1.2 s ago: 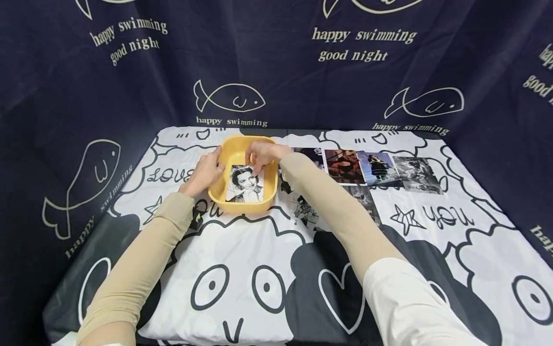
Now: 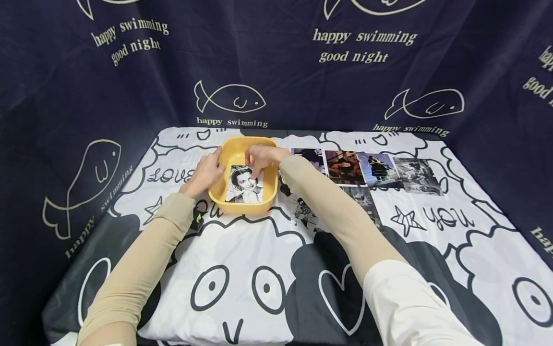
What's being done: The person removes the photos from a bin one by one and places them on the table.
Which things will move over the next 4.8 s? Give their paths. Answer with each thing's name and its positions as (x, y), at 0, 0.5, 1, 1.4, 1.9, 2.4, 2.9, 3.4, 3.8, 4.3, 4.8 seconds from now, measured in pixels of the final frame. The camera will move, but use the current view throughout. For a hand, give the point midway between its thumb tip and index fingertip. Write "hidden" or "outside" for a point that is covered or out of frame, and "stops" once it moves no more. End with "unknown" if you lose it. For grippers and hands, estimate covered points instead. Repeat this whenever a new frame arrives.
black-and-white close-up portrait photo of a woman: (245, 185) (244, 184) (243, 182) (243, 183) (244, 183) (242, 181) (242, 179) (243, 176) (245, 172) (247, 166) (257, 159)
right hand: (255, 172) (255, 171) (252, 169) (253, 169) (251, 168) (251, 164) (252, 160) (255, 155) (256, 150) (260, 144) (273, 137)

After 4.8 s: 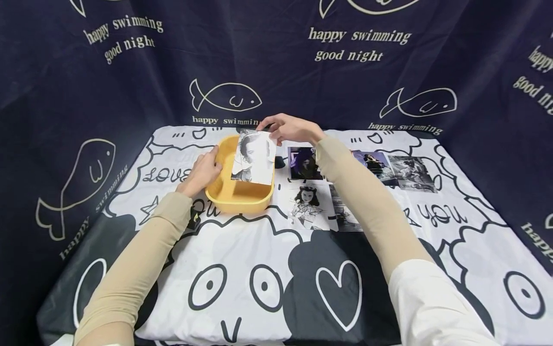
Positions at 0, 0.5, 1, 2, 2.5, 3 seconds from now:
black-and-white close-up portrait photo of a woman: (254, 158) (286, 158) (319, 169) (393, 202) (399, 207) (397, 208)
right hand: (270, 135) (302, 137) (336, 145) (403, 178) (405, 185) (401, 185)

